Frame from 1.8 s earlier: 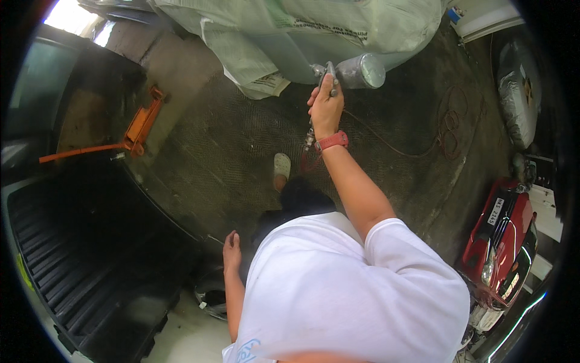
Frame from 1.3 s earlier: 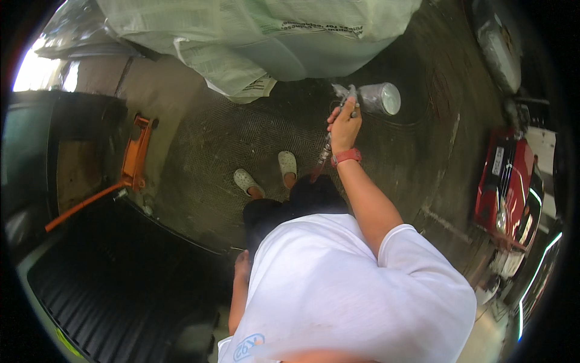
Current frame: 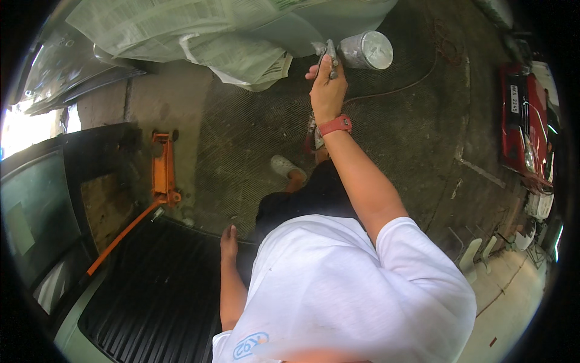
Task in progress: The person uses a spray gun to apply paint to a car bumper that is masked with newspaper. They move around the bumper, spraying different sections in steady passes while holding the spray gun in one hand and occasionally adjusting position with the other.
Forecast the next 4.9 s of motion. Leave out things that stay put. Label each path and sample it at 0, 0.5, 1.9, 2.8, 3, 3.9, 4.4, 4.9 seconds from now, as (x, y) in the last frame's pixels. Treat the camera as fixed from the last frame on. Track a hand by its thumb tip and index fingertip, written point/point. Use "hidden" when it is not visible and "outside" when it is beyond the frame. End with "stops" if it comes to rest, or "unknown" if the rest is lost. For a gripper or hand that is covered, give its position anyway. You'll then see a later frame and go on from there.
metal spray gun with paint cup: (343, 53) (274, 66) (401, 71) (431, 56) (438, 59) (407, 64) (373, 77) (358, 79)
red air hose: (361, 97) (332, 111) (356, 135) (392, 123) (396, 123) (372, 101) (346, 132) (331, 124)
left hand: (233, 226)/(230, 225) (231, 238)/(228, 236) (253, 213)/(245, 212) (260, 213)/(251, 212) (259, 212)/(249, 210) (277, 206)/(267, 204) (295, 224)/(284, 214) (297, 214)/(285, 201)
right hand: (321, 57)/(318, 60) (254, 82)/(262, 66) (391, 69)/(375, 74) (425, 54)/(406, 59) (433, 56)/(415, 60) (398, 69)/(389, 73) (363, 81)/(360, 77) (366, 83)/(343, 82)

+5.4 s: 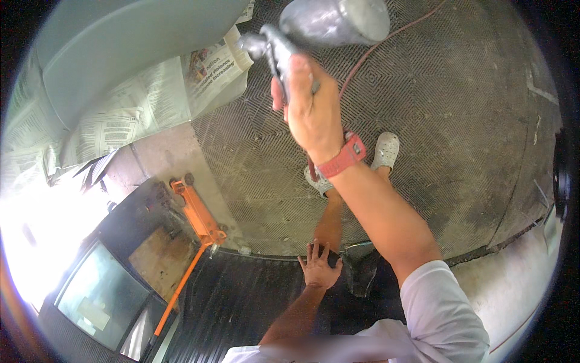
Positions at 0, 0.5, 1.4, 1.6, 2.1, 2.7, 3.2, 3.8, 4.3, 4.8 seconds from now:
metal spray gun with paint cup: (290, 40) (322, 34) (291, 53) (325, 24) (336, 16) (360, 19) outside outside (346, 15) outside
red air hose: (349, 80) (311, 146) (352, 92) (324, 131) (358, 120) (401, 45) (400, 78) (403, 85) (365, 106) (372, 94)
right hand: (290, 57)/(271, 63) (305, 50)/(296, 62) (287, 72)/(277, 74) (322, 37)/(306, 48) (339, 25)/(321, 37) (380, 37)/(342, 15) (416, 2)/(374, 8) outside (352, 25)/(331, 33) outside

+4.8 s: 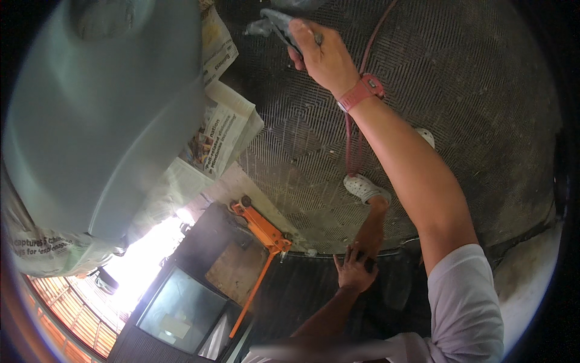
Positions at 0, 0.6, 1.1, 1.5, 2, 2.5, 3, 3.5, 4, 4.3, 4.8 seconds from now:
metal spray gun with paint cup: (281, 20) outside outside hidden hidden hidden hidden hidden hidden hidden hidden
red air hose: (349, 145) (373, 100) (408, 4) hidden hidden hidden hidden hidden (485, 31) outside hidden
left hand: (375, 267)/(366, 251) (412, 249)/(402, 222) (408, 223)/(398, 197) (434, 218)/(418, 199) (442, 215)/(425, 202) (445, 216)/(429, 203) (437, 207)/(417, 200) (414, 260)/(406, 253) (437, 261)/(428, 252) (460, 268)/(429, 258) (463, 273)/(428, 269)
right hand: (284, 28)/(275, 34) outside outside unknown

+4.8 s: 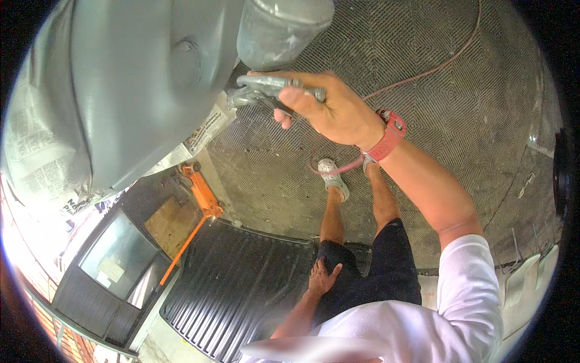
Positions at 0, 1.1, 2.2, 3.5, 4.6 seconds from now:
metal spray gun with paint cup: (270, 76) outside (217, 166) (184, 196) (176, 230)
red air hose: (343, 170) (286, 197) (261, 229) (244, 241) (236, 258)
left hand: (341, 265)/(321, 256) (342, 254)/(324, 246) (312, 264)/(314, 258) (301, 260)/(305, 253) (291, 259)/(294, 252)
right hand: (275, 92)/(255, 88) outside (207, 179)/(214, 157) (185, 203)/(198, 192) (177, 231)/(191, 218)

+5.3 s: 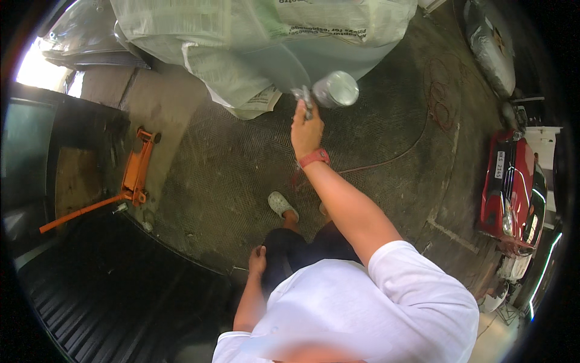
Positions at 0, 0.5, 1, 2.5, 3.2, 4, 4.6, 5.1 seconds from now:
metal spray gun with paint cup: (315, 95) (359, 88) (389, 80) (397, 107) (441, 68) (424, 75) (455, 58) (402, 75)
red air hose: (296, 177) (319, 180) (341, 173) (390, 181) (416, 153) (402, 147) (435, 107) (413, 117)
left hand: (263, 246)/(259, 245) (258, 238)/(253, 237) (260, 233)/(253, 233) (359, 205)/(345, 193) (386, 185)/(381, 177) (364, 159)/(354, 154) (401, 150)/(389, 152) (413, 139)/(399, 147)
right hand: (300, 102)/(303, 99) (345, 93)/(334, 103) (381, 80)/(364, 90) (395, 111)/(383, 115) (440, 65)/(428, 71) (426, 79)/(418, 82) (457, 58)/(446, 57) (408, 81)/(400, 80)

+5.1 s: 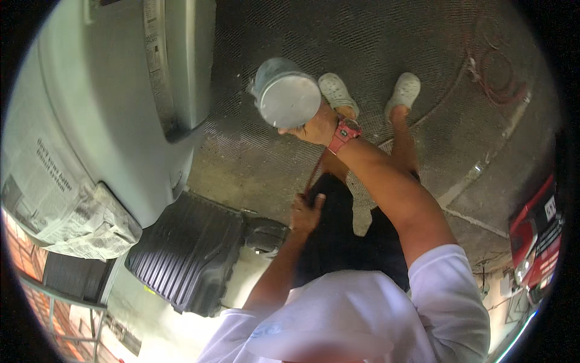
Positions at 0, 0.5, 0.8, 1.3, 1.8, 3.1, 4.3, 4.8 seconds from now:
metal spray gun with paint cup: (283, 94) (192, 79) (189, 72) (246, 113) (253, 120) outside hidden hidden
red air hose: (314, 176) (316, 174) (310, 167) (308, 176) (326, 104) (361, 91) outside hidden
left hand: (323, 196)/(302, 198) (363, 188)/(336, 190) (366, 186)/(338, 189) (364, 183)/(335, 181) (358, 180)/(332, 165) (352, 153)/(331, 136) (380, 14)/(350, 6) outside
right hand: (276, 133)/(278, 112) (202, 101)/(206, 105) (196, 92)/(194, 100) (260, 137)/(251, 124) (271, 135)/(264, 120) outside unknown

